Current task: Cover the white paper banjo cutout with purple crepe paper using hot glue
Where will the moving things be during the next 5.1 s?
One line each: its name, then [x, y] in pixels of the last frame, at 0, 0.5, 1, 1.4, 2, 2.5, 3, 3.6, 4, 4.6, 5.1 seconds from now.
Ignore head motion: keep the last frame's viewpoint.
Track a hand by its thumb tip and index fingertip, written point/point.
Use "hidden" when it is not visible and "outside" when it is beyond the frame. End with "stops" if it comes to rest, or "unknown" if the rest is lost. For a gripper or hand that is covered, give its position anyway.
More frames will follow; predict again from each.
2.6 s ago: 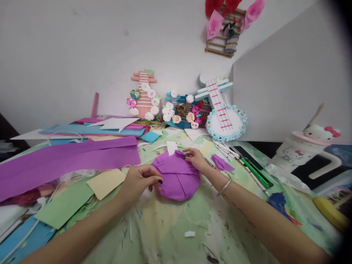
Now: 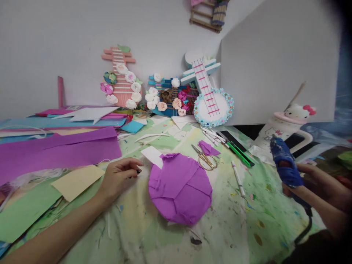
blue hot glue gun: hidden [236, 169] [223, 135] [197, 162] [196, 162] [194, 163] [195, 163] [194, 162] [195, 162] [195, 168] [197, 165]
left hand: [137, 171]/[141, 165] [132, 164]/[138, 166] [140, 160]/[142, 152] [168, 158]/[173, 153] [168, 160]/[173, 159] [171, 162]/[180, 149] [163, 161]/[170, 159] [164, 161]/[170, 160] [179, 167]/[188, 152] [192, 183]/[198, 168] [184, 181]/[199, 165]

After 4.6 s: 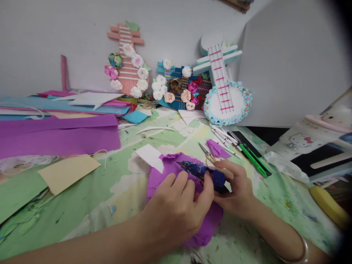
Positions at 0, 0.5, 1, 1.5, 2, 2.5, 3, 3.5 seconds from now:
blue hot glue gun: [206, 175] [209, 171] [208, 170] [207, 172] [202, 172] [203, 174] [206, 172] [210, 162]
left hand: [201, 195]/[210, 176] [190, 188]/[210, 172] [169, 166]/[196, 158] [166, 165]/[193, 160] [165, 164]/[193, 161] [164, 165]/[193, 163] [170, 166]/[194, 162] [165, 146]/[166, 147]
right hand: [208, 184]/[211, 168] [211, 179]/[211, 166] [205, 175]/[206, 161] [204, 177]/[204, 163] [200, 180]/[201, 164] [201, 182]/[202, 164] [204, 178]/[201, 164] [209, 172]/[215, 157]

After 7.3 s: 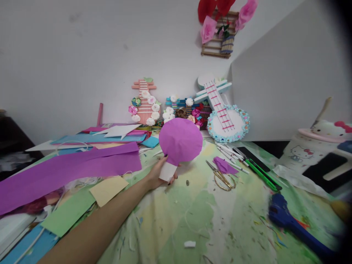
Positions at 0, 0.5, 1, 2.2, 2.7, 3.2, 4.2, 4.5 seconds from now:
purple-covered paper banjo cutout: [180, 142] [181, 143] [186, 146] [200, 155] [194, 159] stops
left hand: [168, 155]/[180, 166] [169, 155]/[181, 167] [174, 159]/[182, 172] [167, 162]/[165, 160] [166, 165]/[164, 161] [165, 167]/[163, 163] [170, 165]/[167, 163] [169, 165]/[166, 162]

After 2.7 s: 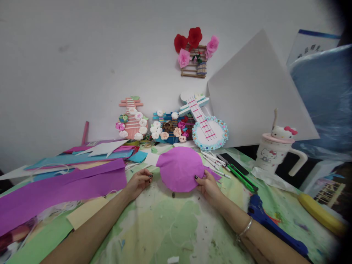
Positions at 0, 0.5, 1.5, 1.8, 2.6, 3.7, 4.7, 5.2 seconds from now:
purple-covered paper banjo cutout: [180, 169] [180, 170] [179, 171] [179, 170] [179, 171] [185, 171] [186, 197] [186, 197]
large purple crepe paper sheet: [63, 188] [63, 188] [63, 188] [63, 188] [63, 188] [63, 188] [48, 179] [31, 147]
left hand: [152, 179]/[150, 175] [150, 181]/[149, 178] [155, 179]/[152, 177] [155, 179]/[152, 176] [149, 181]/[147, 177] [145, 168]/[145, 168] [76, 151]/[78, 156] [63, 93]/[70, 104]
right hand: [194, 177]/[197, 169] [193, 177]/[197, 169] [193, 177]/[197, 169] [193, 177]/[197, 169] [193, 177]/[196, 169] [204, 183]/[192, 173] [123, 180]/[129, 165] [122, 166]/[122, 156]

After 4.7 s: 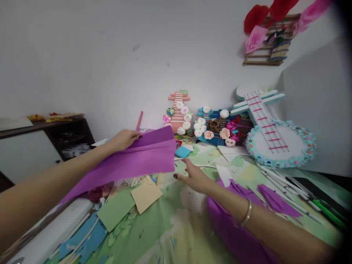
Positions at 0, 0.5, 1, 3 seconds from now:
large purple crepe paper sheet: [127, 160] [148, 142] [179, 227] outside
left hand: [140, 137]/[140, 141] [147, 84]/[147, 95] [171, 132]/[171, 136] outside
right hand: [176, 176]/[179, 161] [189, 168]/[182, 153] [218, 207]/[213, 195] outside/[346, 216]

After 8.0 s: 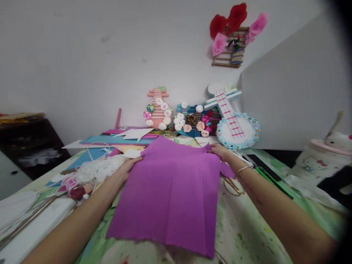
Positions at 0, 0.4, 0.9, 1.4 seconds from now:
large purple crepe paper sheet: [171, 191] [177, 193] [184, 193] [183, 193]
left hand: [145, 159]/[145, 159] [148, 162]/[147, 160] [148, 164]/[149, 162] [149, 166]/[149, 163]
right hand: [206, 151]/[206, 149] [208, 154]/[209, 155] [215, 165]/[217, 155] [217, 167]/[215, 158]

